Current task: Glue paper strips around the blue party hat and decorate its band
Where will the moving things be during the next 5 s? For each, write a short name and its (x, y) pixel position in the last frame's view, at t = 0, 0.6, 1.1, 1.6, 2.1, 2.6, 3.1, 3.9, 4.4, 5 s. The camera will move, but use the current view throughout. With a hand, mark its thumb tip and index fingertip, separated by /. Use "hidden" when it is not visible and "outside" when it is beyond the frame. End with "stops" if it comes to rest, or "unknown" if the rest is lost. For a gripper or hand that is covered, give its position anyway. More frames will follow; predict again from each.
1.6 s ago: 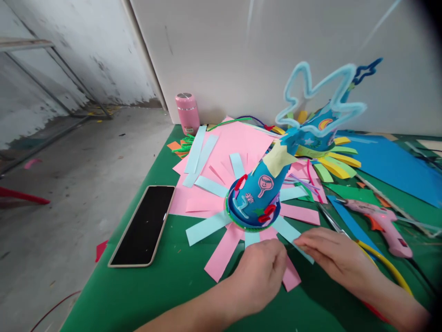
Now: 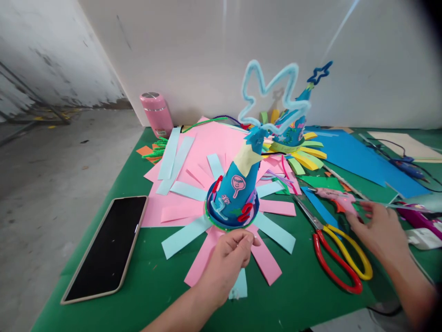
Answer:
scissors with red and yellow handles: (321, 230) (323, 230) (309, 269) (293, 272) (292, 269) (290, 267) stops
left hand: (254, 233)/(258, 247) (249, 231)/(252, 245) (252, 233)/(255, 248) (256, 239)/(257, 250) (256, 237)/(254, 247) (254, 236)/(253, 247) (255, 239)/(259, 253) (255, 239)/(252, 254) (257, 238)/(247, 253) (256, 237)/(247, 253)
right hand: (345, 211)/(354, 207) (340, 246)/(341, 246) (324, 304)/(313, 263) (308, 311)/(296, 262) (303, 302)/(301, 261) (303, 299)/(298, 259) (305, 293)/(300, 259) (308, 289)/(298, 259) (306, 291)/(298, 259) (309, 289)/(302, 260)

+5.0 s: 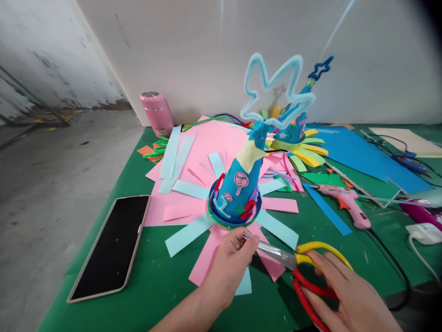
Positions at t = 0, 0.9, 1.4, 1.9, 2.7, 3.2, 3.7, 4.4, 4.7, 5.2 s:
scissors with red and yellow handles: (292, 263) (312, 253) (293, 245) (296, 241) (296, 236) (289, 240) (296, 235) (304, 229) stops
left hand: (259, 233)/(251, 250) (264, 237)/(267, 257) (277, 249)/(272, 277) (271, 243)/(269, 272) (267, 240)/(265, 271) (269, 240)/(265, 270) (262, 237)/(261, 268) (264, 236)/(261, 269) (264, 234)/(259, 262) (271, 242)/(265, 253)
right hand: (313, 285)/(306, 256) (294, 268)/(296, 256) (271, 254)/(279, 242) (271, 249)/(282, 238) (268, 247)/(282, 233) (267, 248)/(278, 238) unknown

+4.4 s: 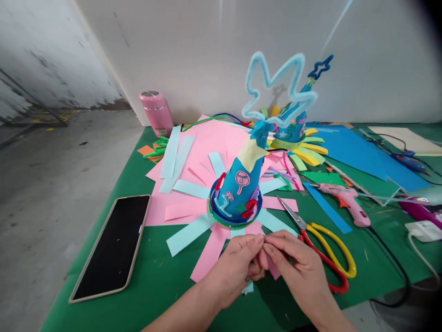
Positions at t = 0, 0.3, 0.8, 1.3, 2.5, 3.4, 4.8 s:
left hand: (266, 234)/(262, 267) (265, 232)/(260, 260) (272, 240)/(266, 251) (269, 237)/(265, 248) (264, 233)/(256, 256) (265, 233)/(261, 244) (257, 232)/(252, 240)
right hand: (266, 247)/(256, 249) (266, 246)/(261, 251) (270, 235)/(265, 239) (271, 239)/(261, 238) (270, 243)/(255, 229) (269, 241)/(257, 232) (252, 254)/(245, 248)

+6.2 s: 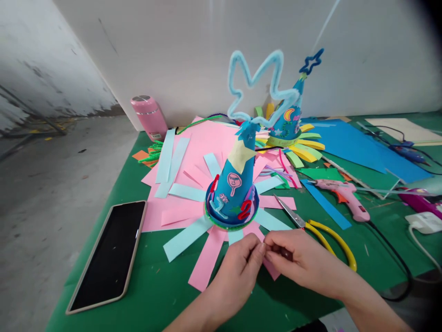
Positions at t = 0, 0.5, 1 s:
left hand: (267, 243)/(257, 262) (277, 256)/(260, 265) (272, 267)/(262, 268)
right hand: (267, 254)/(275, 269) (277, 244)/(287, 255) (285, 252)/(301, 263)

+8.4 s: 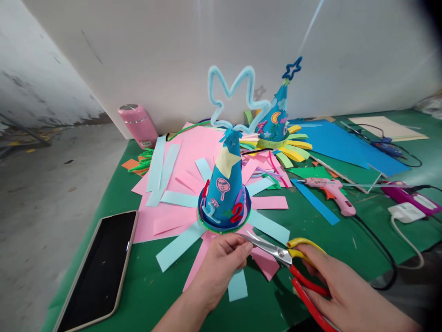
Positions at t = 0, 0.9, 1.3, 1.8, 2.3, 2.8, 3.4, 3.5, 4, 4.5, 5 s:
scissors with red and yellow handles: (287, 258) (285, 259) (285, 259) (282, 257) (282, 258) (285, 259) (285, 261) (284, 261) (285, 265) (291, 257) (306, 240)
left hand: (256, 243)/(252, 255) (249, 240)/(252, 250) (250, 239)/(249, 247) (249, 241)/(250, 251) (249, 241)/(251, 254) (251, 244)/(255, 254) (248, 236)/(248, 254) (251, 238)/(248, 253) (253, 247)/(246, 252) (253, 246)/(246, 253) (243, 235)/(240, 252)
right hand: (298, 278)/(290, 259) (296, 286)/(280, 256) (298, 286)/(286, 248) (297, 286)/(283, 250) (294, 285)/(283, 256) (298, 283)/(287, 257) (295, 284)/(284, 256) (296, 284)/(285, 256) (299, 289)/(286, 260) (300, 280)/(291, 252) (308, 259)/(303, 238)

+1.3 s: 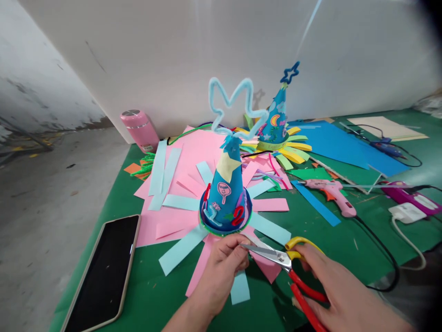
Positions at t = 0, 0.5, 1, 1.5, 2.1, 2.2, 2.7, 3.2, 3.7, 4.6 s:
scissors with red and yellow handles: (287, 261) (284, 260) (284, 261) (287, 262) (286, 264) (286, 263) (287, 267) (293, 259) (307, 242) (301, 227)
left hand: (251, 242)/(251, 250) (251, 244)/(252, 254) (251, 244)/(253, 257) (253, 247)/(257, 256) (250, 239)/(250, 257) (252, 241)/(250, 256) (255, 250)/(248, 255) (255, 249)/(248, 255) (245, 238)/(242, 255) (246, 236)/(245, 254)
right hand: (300, 288)/(288, 250) (299, 289)/(284, 252) (296, 287)/(285, 258) (300, 285)/(288, 259) (298, 287)/(286, 259) (298, 287)/(286, 258) (301, 291)/(288, 262) (302, 283)/(293, 254) (309, 261)/(304, 240) (275, 251)/(273, 250)

